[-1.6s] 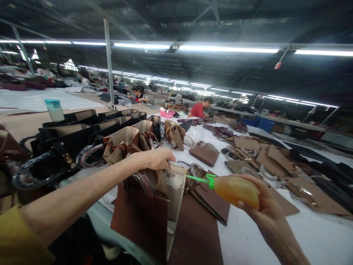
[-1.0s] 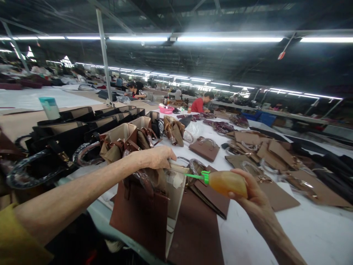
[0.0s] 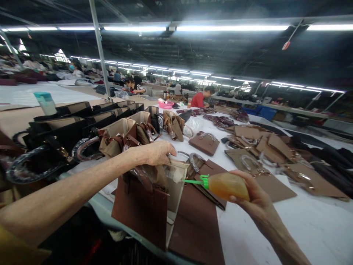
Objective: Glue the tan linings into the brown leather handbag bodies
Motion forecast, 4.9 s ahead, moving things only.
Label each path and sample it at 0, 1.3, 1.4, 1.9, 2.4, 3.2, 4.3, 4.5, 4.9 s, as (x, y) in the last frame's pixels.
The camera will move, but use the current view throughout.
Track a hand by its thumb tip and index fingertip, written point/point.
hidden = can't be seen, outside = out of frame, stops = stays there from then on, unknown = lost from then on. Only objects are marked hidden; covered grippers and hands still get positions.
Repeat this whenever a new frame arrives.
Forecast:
amber glue bottle with green nozzle: (224, 187) (221, 203) (220, 206) (214, 218) (212, 230) (212, 210) (199, 211) (198, 208) (197, 209)
brown leather handbag with tan lining: (148, 202) (149, 201) (149, 203) (149, 203) (150, 204) (139, 200) (131, 247) stops
left hand: (166, 164)/(170, 165) (167, 166)/(170, 167) (167, 166)/(171, 167) (166, 167)/(170, 168) (167, 169)/(171, 170) (155, 171)/(164, 165) (143, 214)/(156, 201) (143, 210)/(155, 201) (144, 211)/(154, 204)
right hand: (228, 192)/(231, 173) (224, 211)/(226, 190) (224, 214)/(226, 192) (217, 229)/(218, 205) (216, 241)/(216, 214) (215, 212)/(217, 197) (201, 212)/(203, 198) (199, 208)/(203, 196) (199, 209)/(203, 197)

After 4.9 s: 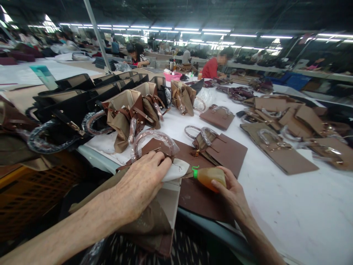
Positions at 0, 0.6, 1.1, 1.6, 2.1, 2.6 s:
amber glue bottle with green nozzle: (210, 178) (214, 186) (217, 191) (218, 201) (219, 209) (219, 214)
brown leather handbag with tan lining: (146, 208) (143, 214) (143, 215) (142, 212) stops
left hand: (158, 179)/(168, 173) (158, 184)/(169, 175) (156, 191)/(171, 176) (157, 190)/(169, 177) (158, 188)/(170, 175) (158, 183)/(167, 177)
right hand: (213, 178)/(217, 168) (217, 185)/(218, 175) (218, 185)/(217, 178) (221, 196)/(218, 187) (222, 204)/(218, 192) (222, 207)/(218, 195)

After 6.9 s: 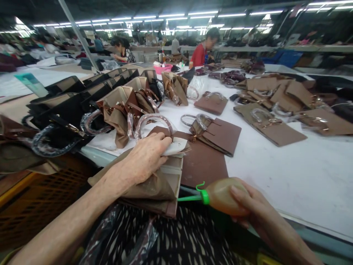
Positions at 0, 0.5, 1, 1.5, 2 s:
amber glue bottle with green nozzle: (226, 197) (229, 204) (215, 182) (260, 163) outside
brown leather handbag with tan lining: (148, 180) (148, 180) (146, 182) (147, 180) (150, 173)
left hand: (165, 155)/(167, 151) (166, 153)/(168, 149) (164, 154)/(167, 150) (161, 151)/(167, 146) (161, 148)/(171, 143)
right hand: (228, 186)/(222, 193) (230, 193)/(224, 197) (215, 177)/(219, 172) (272, 156)/(257, 151) outside/(329, 143)

